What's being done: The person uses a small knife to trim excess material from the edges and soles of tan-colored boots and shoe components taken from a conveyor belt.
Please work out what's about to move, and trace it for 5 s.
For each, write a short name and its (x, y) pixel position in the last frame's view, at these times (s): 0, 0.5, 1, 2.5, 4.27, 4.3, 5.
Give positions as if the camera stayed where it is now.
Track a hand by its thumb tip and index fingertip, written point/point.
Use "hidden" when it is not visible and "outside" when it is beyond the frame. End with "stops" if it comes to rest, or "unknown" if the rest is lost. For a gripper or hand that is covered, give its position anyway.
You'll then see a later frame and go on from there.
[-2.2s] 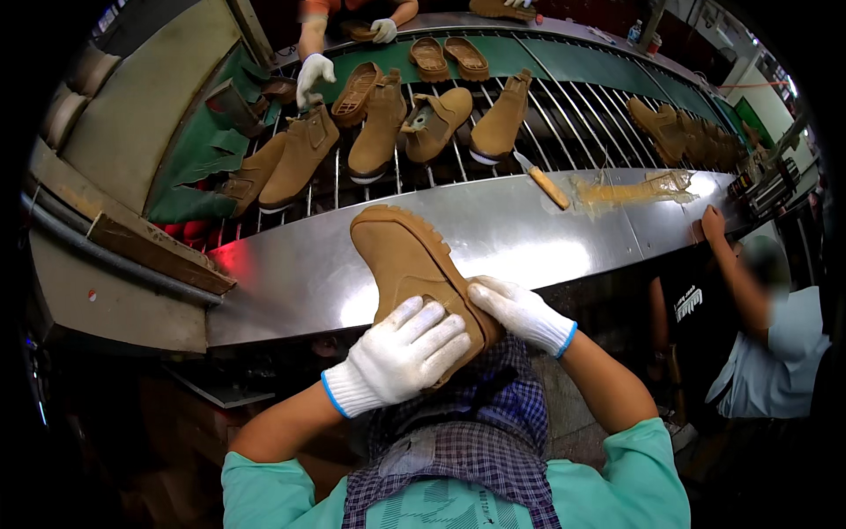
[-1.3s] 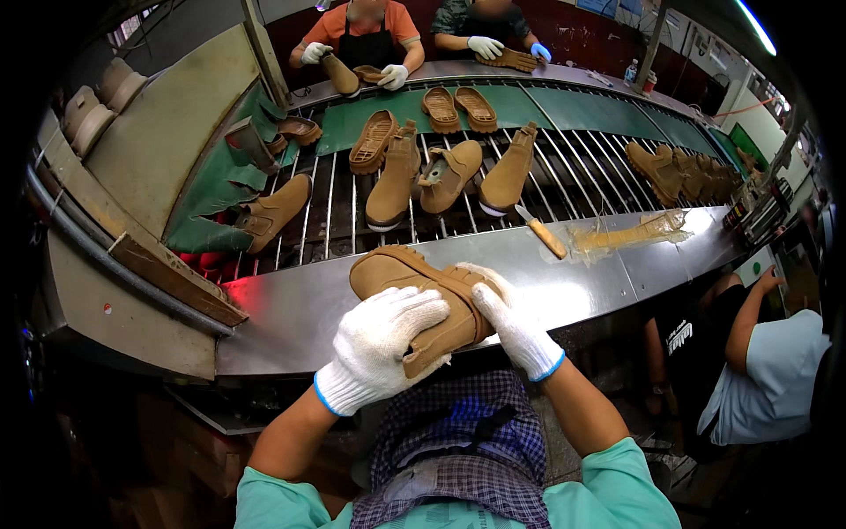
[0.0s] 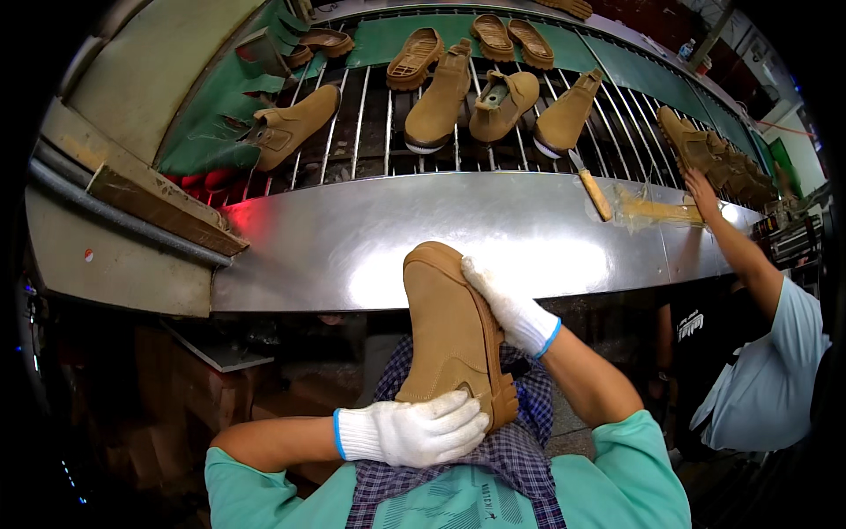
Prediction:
tan boot with lug sole: (452, 341) (448, 336) (446, 337) (387, 260) (394, 246) (395, 244) (374, 258)
small wooden-handled knife: (592, 188) (592, 188) (592, 188) (369, 275) (517, 204) (521, 206) (552, 215)
left hand: (461, 442)/(479, 430) (452, 444)/(481, 433) (453, 441)/(468, 431) (370, 302)/(329, 233) (370, 275)/(371, 236) (371, 273)/(372, 233) (323, 211)/(298, 167)
right hand: (463, 255)/(445, 268) (482, 336)/(492, 305) (475, 361)/(473, 355) (390, 291)/(404, 260) (509, 217)/(520, 213) (521, 215)/(531, 215) (513, 224)/(521, 175)

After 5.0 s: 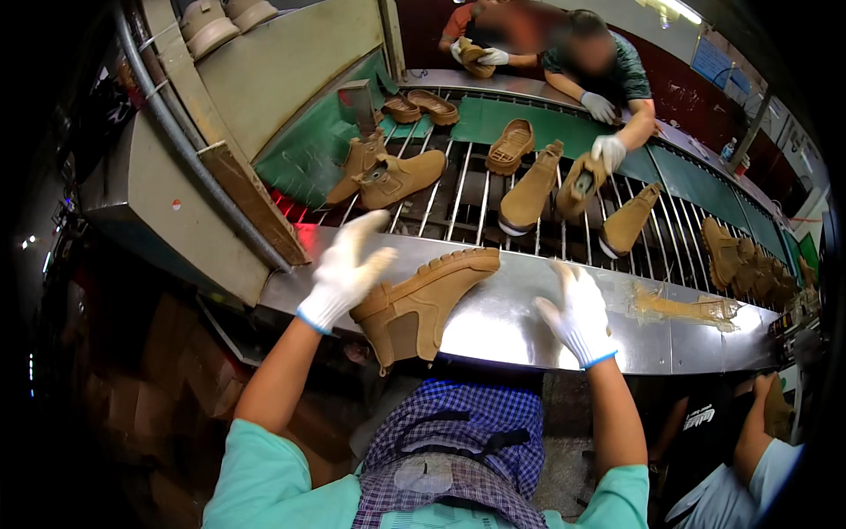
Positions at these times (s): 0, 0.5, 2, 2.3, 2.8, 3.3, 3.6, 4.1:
tan boot with lug sole: (420, 304) (411, 277) (481, 241) (545, 282) (545, 390) (511, 404) (501, 409) (680, 228)
left hand: (390, 254)/(378, 213) (383, 296)/(350, 264) (479, 214)/(455, 175) (545, 308)/(538, 237) (543, 453)/(571, 436) (495, 491)/(514, 485) (469, 496)/(486, 494) (443, 322)/(435, 280)
right hand: (540, 303)/(554, 263) (464, 320)/(489, 271) (503, 255)/(524, 218) (607, 277)/(598, 205) (600, 432)/(618, 417) (544, 462)/(548, 420) (520, 444)/(512, 416) (710, 247)/(690, 244)

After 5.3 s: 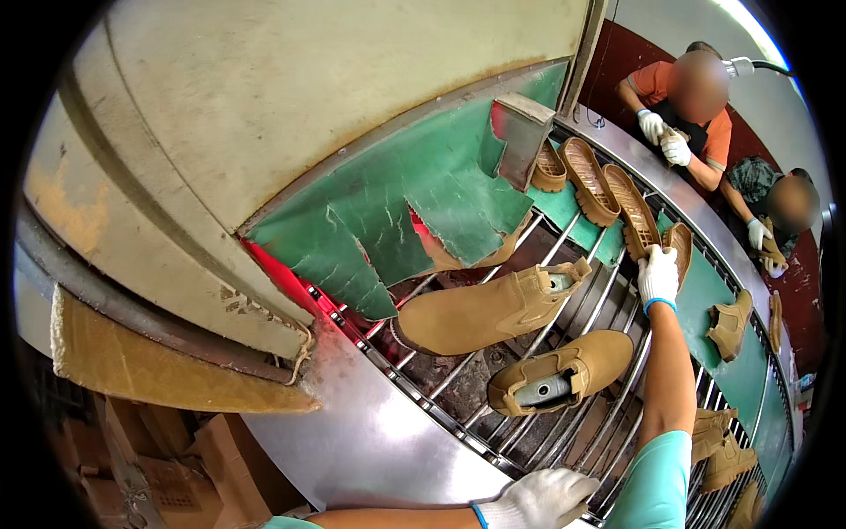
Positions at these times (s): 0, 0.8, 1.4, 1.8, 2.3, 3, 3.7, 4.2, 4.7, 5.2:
tan suede boot upper: (707, 431) (707, 431) (707, 431) (707, 431) (674, 450) outside outside outside outside outside
tan rubber sole: (677, 254) outside outside outside outside (470, 524) outside outside outside outside
tan rubber sole: (632, 212) (545, 497) (359, 465) (381, 465) stops
left hand: (586, 511)/(594, 487) (542, 487)/(550, 477) (430, 527)/(432, 484) outside/(463, 507) outside/(450, 518) (449, 509)/(458, 482) outside/(587, 520) outside outside outside
right hand: (642, 262)/(649, 251) outside outside outside (703, 415)/(707, 413) outside outside outside outside outside

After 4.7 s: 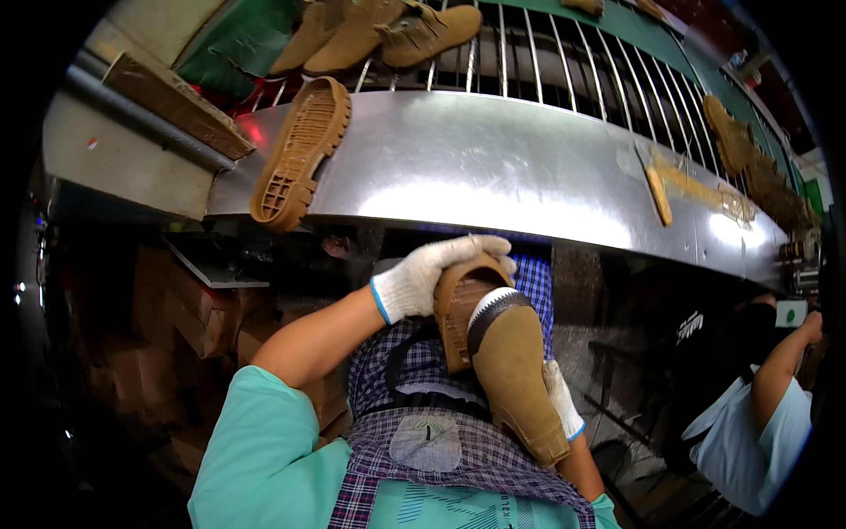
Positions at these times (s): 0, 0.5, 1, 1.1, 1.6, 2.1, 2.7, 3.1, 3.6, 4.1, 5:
small wooden-handled knife: (656, 188) (656, 188) (656, 188) (656, 188) (656, 188) (656, 188) (656, 188) (656, 188) (665, 190) (642, 199) (531, 245)
tan suede boot upper: (516, 373) (508, 371) (509, 377) (509, 377) (507, 378) (508, 377) (532, 335) (460, 290) (478, 260) (489, 338) (487, 329)
tan rubber sole: (460, 311) (469, 287) (467, 292) (466, 292) (466, 303) (466, 308) (474, 272) (497, 237) (468, 177) (437, 295) (432, 302)
left hand: (474, 239)/(504, 249) (494, 224)/(521, 227) (502, 234)/(527, 238) (502, 235)/(528, 238) (510, 251)/(536, 251) (515, 259)/(538, 256) (499, 218)/(532, 216) (452, 155)/(480, 180) (472, 139)/(502, 165) (554, 197)/(563, 209) (533, 205)/(522, 219)
right hand: (539, 356)/(510, 357) (537, 356)/(506, 354) (532, 363)/(507, 360) (532, 362)/(507, 358) (531, 361)/(507, 358) (534, 360)/(508, 358) (541, 317)/(522, 324) (521, 324)/(519, 303) (662, 203)/(667, 190) (514, 282)/(510, 280) (528, 269)/(560, 255)

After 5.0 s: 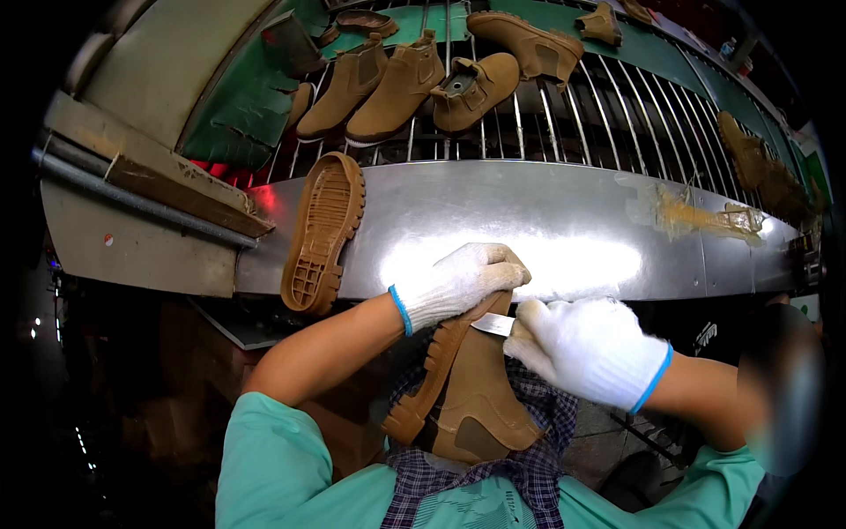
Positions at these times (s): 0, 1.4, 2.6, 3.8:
small wooden-handled knife: (509, 328) (489, 357) (573, 337) (642, 325)
tan suede boot upper: (478, 394) (454, 350) (458, 362) (425, 230)
tan rubber sole: (436, 368) (474, 280) (497, 356) (502, 176)
left hand: (520, 272)/(514, 280) (437, 285)/(449, 244) (494, 316)/(477, 306) (408, 303)/(369, 193)
right hand: (510, 344)/(543, 323) (492, 381)/(498, 357) (574, 350)/(574, 342) (486, 270)/(496, 160)

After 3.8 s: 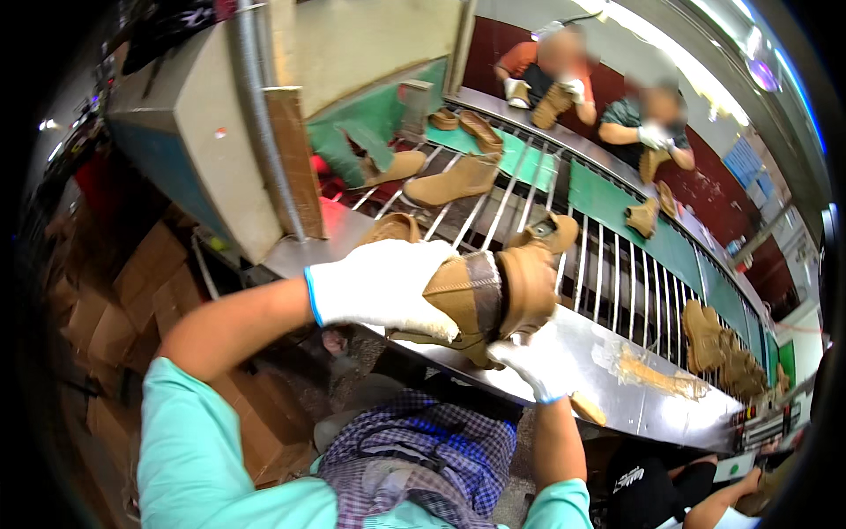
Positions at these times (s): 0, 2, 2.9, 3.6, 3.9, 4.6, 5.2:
tan suede boot upper: (465, 302) (573, 332) (547, 408) (482, 432) (484, 428) (458, 428) (449, 429)
tan rubber sole: (529, 291) (606, 328) (582, 403) (519, 432) (520, 435) (494, 437) (491, 435)
left hand: (448, 334)/(451, 259) (502, 354)/(497, 315) (523, 445)/(564, 398) (462, 487)/(485, 481) (456, 492)/(482, 486) (411, 486)/(433, 485) (429, 429)/(422, 383)
right hand: (486, 348)/(521, 283) (614, 367)/(622, 319) (552, 462)/(595, 437) (512, 479)/(522, 453) (498, 486)/(516, 464) (454, 498)/(482, 476) (478, 434)/(508, 416)

